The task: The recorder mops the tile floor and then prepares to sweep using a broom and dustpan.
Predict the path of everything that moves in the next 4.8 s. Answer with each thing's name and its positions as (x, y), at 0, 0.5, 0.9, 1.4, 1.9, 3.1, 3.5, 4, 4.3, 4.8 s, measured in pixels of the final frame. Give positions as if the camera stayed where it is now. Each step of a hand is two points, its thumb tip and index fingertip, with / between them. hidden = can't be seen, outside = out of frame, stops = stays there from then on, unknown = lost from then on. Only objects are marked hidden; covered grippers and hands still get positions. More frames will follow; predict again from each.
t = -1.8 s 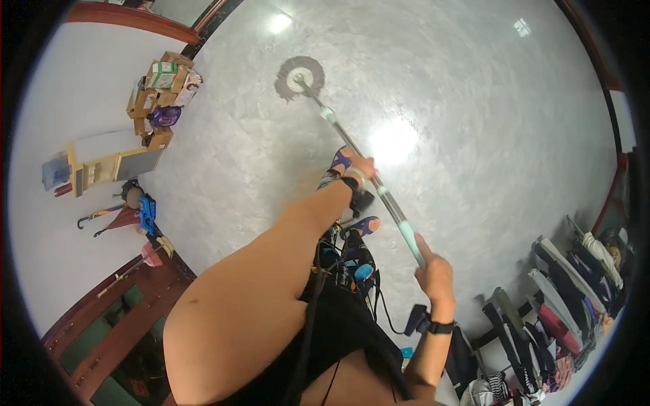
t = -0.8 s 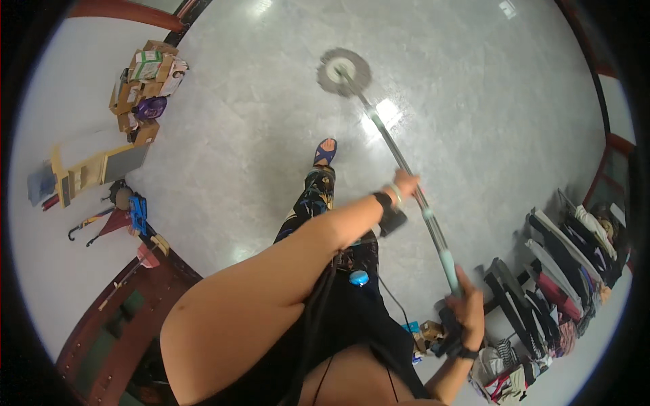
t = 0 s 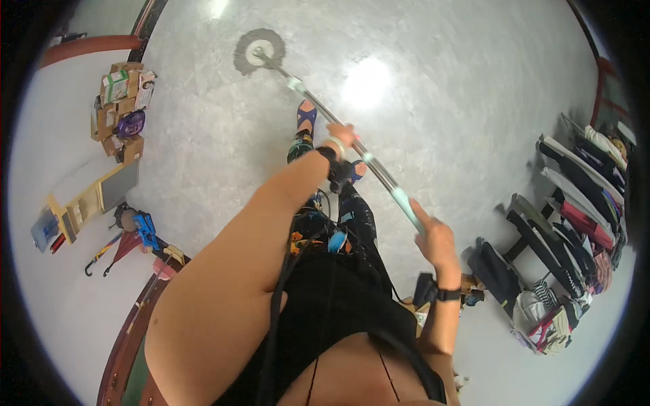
spin mop with mint-green and steel handle: (316, 104) (418, 185) (343, 118) (230, 101) (325, 160) (222, 131) (272, 166) (371, 241) (340, 219) (247, 155)
left hand: (348, 134)/(342, 132) (446, 225)/(440, 225) (395, 150)/(395, 155) (264, 109)/(268, 113) (363, 185)/(360, 182) (259, 134)/(260, 137) (313, 175)/(311, 174) (397, 260)/(397, 257) (377, 232)/(378, 232) (284, 154)/(285, 159)
right hand: (423, 234)/(411, 198) (469, 342)/(477, 315) (450, 278)/(452, 242) (319, 198)/(305, 165) (407, 298)/(404, 272) (304, 234)/(290, 202) (360, 284)/(347, 260) (406, 362)/(412, 346) (401, 342)/(405, 324) (317, 270)/(308, 245)

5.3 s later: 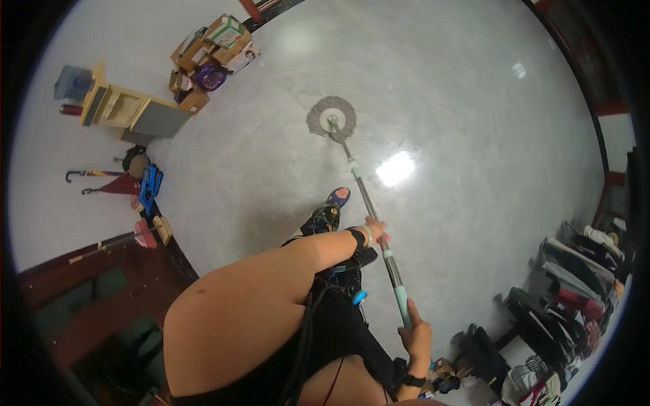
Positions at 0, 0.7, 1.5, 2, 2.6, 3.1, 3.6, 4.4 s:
spin mop with mint-green and steel handle: (363, 189) (311, 112) (212, 122) (245, 115) (292, 153) (223, 140) (215, 160) (269, 168)
left hand: (385, 222)/(376, 222) (343, 145)/(337, 147) (240, 132)/(244, 137) (276, 130)/(278, 135) (326, 187)/(318, 187) (259, 161)/(259, 165) (253, 173)/(255, 173) (303, 186)/(306, 191)
right hand: (404, 332)/(413, 302) (357, 239)/(357, 199) (270, 154)/(251, 132) (309, 189)/(294, 159) (326, 304)/(333, 263) (273, 244)/(262, 203) (282, 238)/(265, 206) (343, 295)/(331, 258)

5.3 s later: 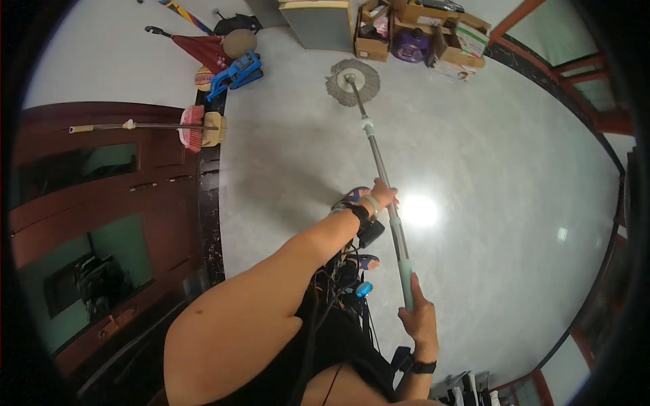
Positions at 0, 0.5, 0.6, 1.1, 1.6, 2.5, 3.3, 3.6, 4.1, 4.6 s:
spin mop with mint-green and steel handle: (377, 153) (368, 145) (371, 144) (333, 112) (297, 61) (285, 53) (278, 54) (287, 62) (304, 124) (298, 143)
left hand: (394, 191)/(383, 185) (391, 174)/(377, 176) (393, 175)/(379, 177) (349, 142)/(339, 144) (315, 95)/(309, 99) (307, 80)/(302, 84) (304, 78)/(300, 83) (313, 89)/(307, 94) (335, 159)/(329, 160) (343, 173)/(336, 176)
right hand: (407, 312)/(418, 275) (451, 310)/(454, 266) (448, 304)/(449, 259) (378, 243)/(381, 200) (303, 147)/(314, 114) (293, 123)/(303, 93) (302, 120)/(304, 88) (309, 143)/(312, 108) (341, 267)/(341, 220) (376, 282)/(363, 225)

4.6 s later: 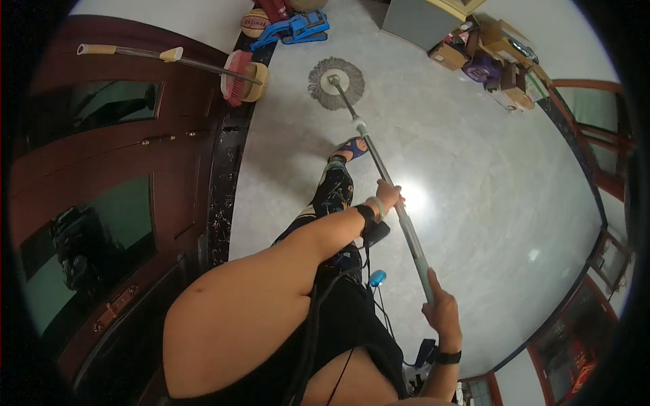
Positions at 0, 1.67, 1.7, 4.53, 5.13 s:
spin mop with mint-green and steel handle: (373, 152) (387, 193) (382, 186) (423, 278) (426, 271)
left hand: (399, 187)/(388, 184) (385, 204)/(382, 206) (377, 194)/(375, 196) unknown
right hand: (429, 306)/(434, 269) (396, 321)/(407, 298) (396, 313)/(405, 291) (390, 342)/(396, 327) (390, 347)/(397, 331)

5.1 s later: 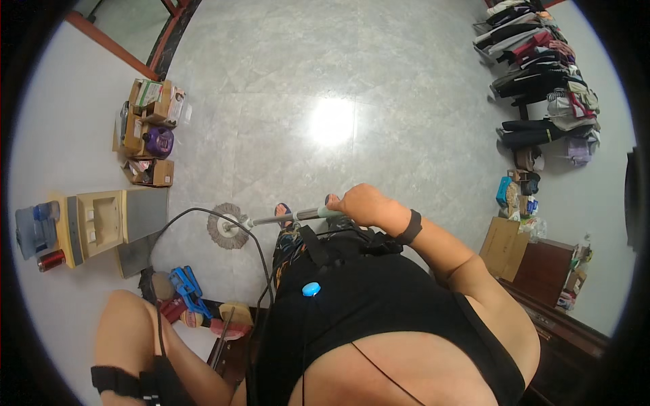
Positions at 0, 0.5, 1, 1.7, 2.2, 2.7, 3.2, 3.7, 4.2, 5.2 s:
spin mop with mint-green and steel handle: (266, 220) (261, 222) (258, 223) (258, 223) (261, 229) (255, 221) (250, 168) (324, 124) (401, 142) (289, 159)
right hand: (349, 211)/(334, 208) (338, 208)/(328, 204) (330, 212)/(318, 209) (361, 205)/(327, 201) (376, 214)/(340, 200) (383, 230)/(355, 208) (363, 199)/(343, 177) (412, 214)/(407, 191) (432, 258)/(438, 234) (386, 236)/(376, 210)

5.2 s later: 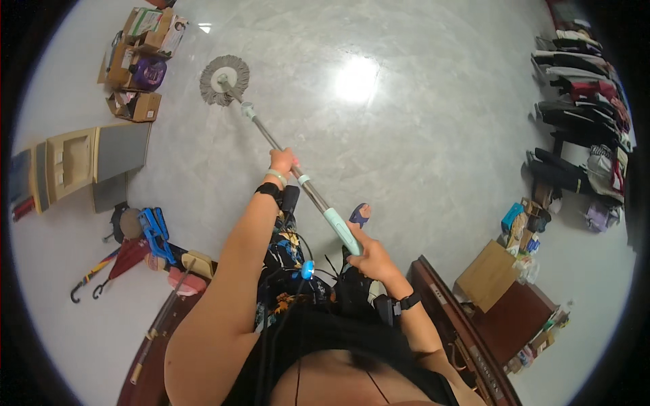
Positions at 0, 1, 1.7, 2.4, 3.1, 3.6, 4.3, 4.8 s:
spin mop with mint-green and steel handle: (265, 133) (363, 144) (317, 159) (412, 206) (277, 165) (398, 229) (292, 181) (291, 201)
left hand: (288, 152)/(287, 155) (385, 176)/(370, 172) (342, 174)/(334, 177) (433, 236)/(421, 232) (305, 167)/(302, 172) (425, 252)/(410, 247) (326, 186)/(321, 188) (330, 213)/(328, 211)
right hand: (352, 261)/(351, 225) (411, 297)/(418, 267) (408, 277)/(408, 247) (449, 341)/(456, 314) (372, 266)/(367, 235) (459, 342)/(463, 322) (390, 287)/(385, 259) (397, 290)/(387, 265)

